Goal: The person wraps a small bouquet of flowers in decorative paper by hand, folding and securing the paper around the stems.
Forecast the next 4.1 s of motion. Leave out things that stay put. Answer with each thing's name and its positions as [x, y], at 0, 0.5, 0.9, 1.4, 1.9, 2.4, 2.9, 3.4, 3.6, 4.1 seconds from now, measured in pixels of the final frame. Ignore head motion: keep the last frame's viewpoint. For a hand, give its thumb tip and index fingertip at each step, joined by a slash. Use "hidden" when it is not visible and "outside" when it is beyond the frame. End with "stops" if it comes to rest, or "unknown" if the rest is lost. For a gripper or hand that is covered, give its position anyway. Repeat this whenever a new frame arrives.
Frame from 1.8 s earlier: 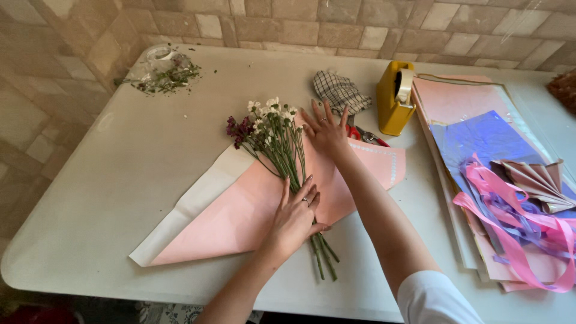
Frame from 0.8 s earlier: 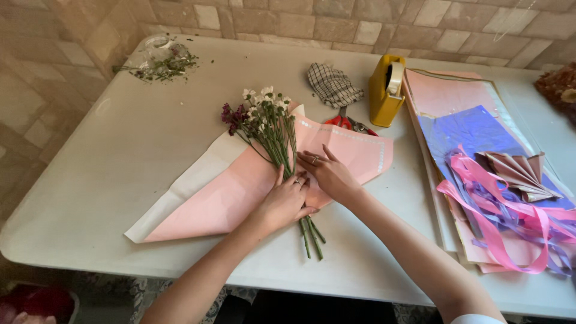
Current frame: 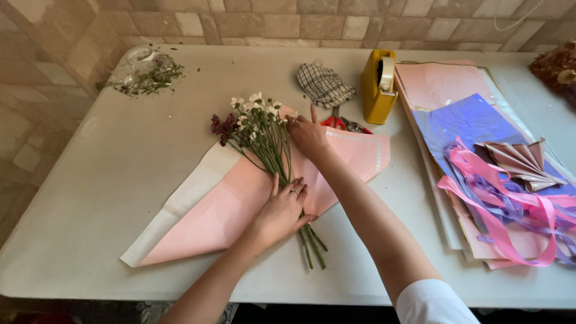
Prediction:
left hand: [315, 218]/[306, 189] [314, 208]/[307, 189] [307, 206]/[302, 181] [303, 213]/[300, 185] [305, 209]/[300, 168] [304, 211]/[302, 167] [308, 215]/[303, 172] [315, 220]/[304, 175] [309, 215]/[305, 182] [305, 218]/[301, 188]
right hand: [294, 133]/[287, 126] [363, 180]/[375, 196] [324, 183]/[332, 188] [318, 175]/[329, 172] [308, 196]/[331, 178] [321, 197]/[342, 183] [312, 219]/[335, 194] [308, 223]/[343, 184] [310, 220]/[333, 193] [313, 197]/[323, 180]

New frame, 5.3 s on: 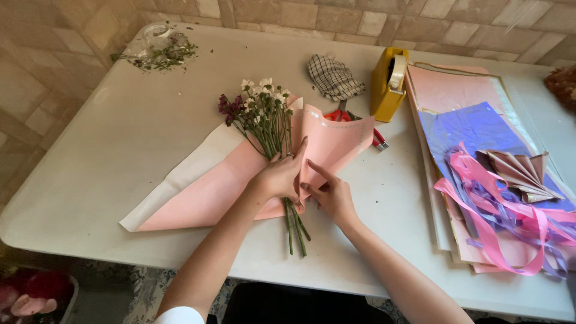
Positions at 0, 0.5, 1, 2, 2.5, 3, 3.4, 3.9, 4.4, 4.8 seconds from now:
left hand: [301, 212]/[304, 140] [305, 201]/[308, 149] [309, 167]/[307, 143] [308, 152]/[296, 129] [321, 147]/[310, 125] [309, 146]/[298, 130] [312, 147]/[299, 129] [312, 153]/[309, 123] [303, 162]/[302, 154] [301, 172]/[307, 149]
right hand: [303, 186]/[310, 163] [306, 189]/[312, 167] [305, 188]/[310, 167] [306, 184]/[311, 164] [303, 191]/[304, 172] [299, 203]/[301, 182] [303, 193]/[297, 186] [299, 196]/[299, 190] [298, 201]/[295, 192] [301, 206]/[293, 190]

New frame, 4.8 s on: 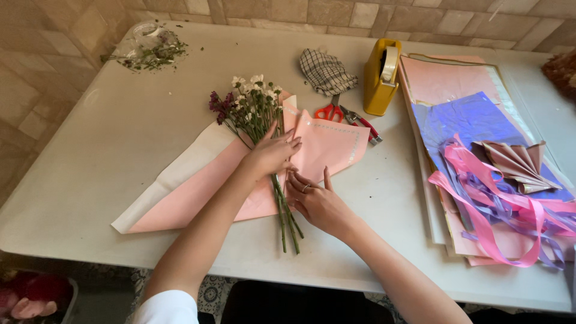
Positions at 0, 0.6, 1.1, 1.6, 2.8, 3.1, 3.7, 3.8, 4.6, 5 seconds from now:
left hand: [295, 169]/[301, 146] [295, 167]/[300, 127] [295, 142]/[305, 127] [294, 172]/[301, 122] [280, 156]/[263, 126] [300, 165]/[307, 151] [302, 146]/[305, 132] [301, 148]/[303, 130] [291, 168]/[302, 121] [290, 170]/[303, 120]
right hand: [294, 204]/[285, 187] [293, 210]/[282, 192] [293, 215]/[280, 189] [290, 244]/[278, 209] [289, 215]/[280, 194] [292, 203]/[280, 196] [292, 211]/[284, 199] [292, 210]/[285, 198] [292, 216]/[284, 196] [299, 202]/[289, 189]

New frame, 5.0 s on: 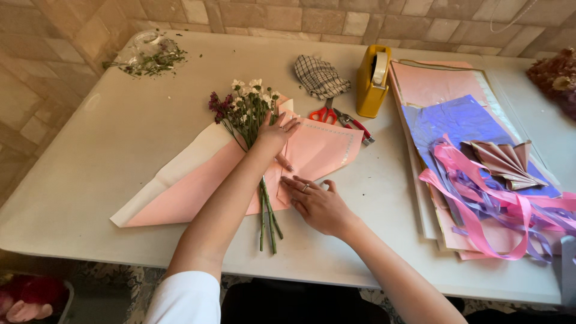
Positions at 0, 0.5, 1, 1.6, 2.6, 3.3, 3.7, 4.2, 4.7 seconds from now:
pink and white wrapping paper: [240, 164] [241, 165] [242, 166] [242, 167] [239, 166] [238, 167] [235, 166] [231, 171] [233, 176]
left hand: [287, 172]/[299, 125] [292, 159]/[302, 121] [305, 167]/[305, 141] [292, 187]/[298, 152] [292, 192]/[294, 152] [288, 189]/[296, 153] [279, 184]/[290, 160] [286, 192]/[290, 159] [294, 191]/[294, 155]
right hand: [295, 201]/[285, 189] [291, 204]/[279, 186] [290, 206]/[282, 187] [334, 182]/[324, 168] [307, 189]/[317, 216] [284, 201]/[282, 195] [284, 206]/[283, 190] [359, 109]/[357, 106] [380, 79]/[381, 88]

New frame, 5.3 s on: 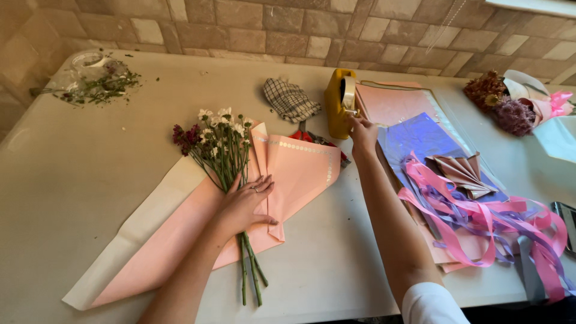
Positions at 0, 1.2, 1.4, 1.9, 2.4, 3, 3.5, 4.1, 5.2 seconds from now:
pink and white wrapping paper: [211, 212] [210, 207] [210, 206] [210, 206] [210, 207] [209, 209] [213, 209] [219, 209] [221, 204]
piece of clear tape: [351, 112] [266, 205] [265, 205] [261, 204] [277, 210] hidden hidden hidden hidden
left hand: [278, 225]/[273, 186] [274, 230]/[267, 187] [273, 230]/[268, 187] [273, 231]/[267, 187] [274, 229]/[267, 185] [267, 227]/[265, 181] [273, 218]/[267, 178] [285, 244]/[279, 224] [283, 243]/[273, 224]
right hand: [347, 116]/[347, 122] [274, 208]/[276, 170] [271, 210]/[274, 179] [265, 205]/[281, 188] [283, 214]/[288, 206] [265, 238]/[254, 211] [279, 233]/[267, 206] [305, 197]/[316, 223] [297, 203]/[317, 191]

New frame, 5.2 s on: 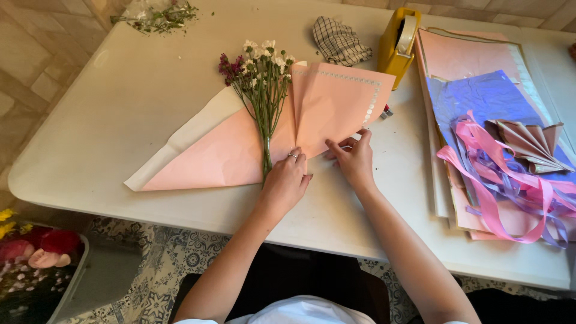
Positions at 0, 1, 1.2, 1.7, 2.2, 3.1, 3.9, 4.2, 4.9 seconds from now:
small bouquet of white and purple flowers: [263, 97] [263, 98] [265, 97] [273, 86] [276, 85] [269, 74] stops
pink and white wrapping paper: [256, 132] [245, 134] [246, 134] [248, 128] [251, 126] [241, 129] [238, 127] [239, 128] [242, 127]
left hand: [310, 179]/[303, 160] [275, 159]/[253, 149] [277, 156]/[262, 153] [290, 143]/[283, 138] [304, 139]/[295, 132] [286, 130]/[278, 120] [262, 130]/[240, 98] [275, 137]/[270, 130] [280, 142]/[278, 132]
right hand: [328, 141]/[352, 134] [319, 143]/[329, 109] [317, 143]/[319, 121] [310, 143]/[318, 139] [306, 146]/[317, 140] [304, 146]/[301, 142] [296, 152]/[281, 138] [297, 153]/[284, 137] [296, 150]/[292, 141]

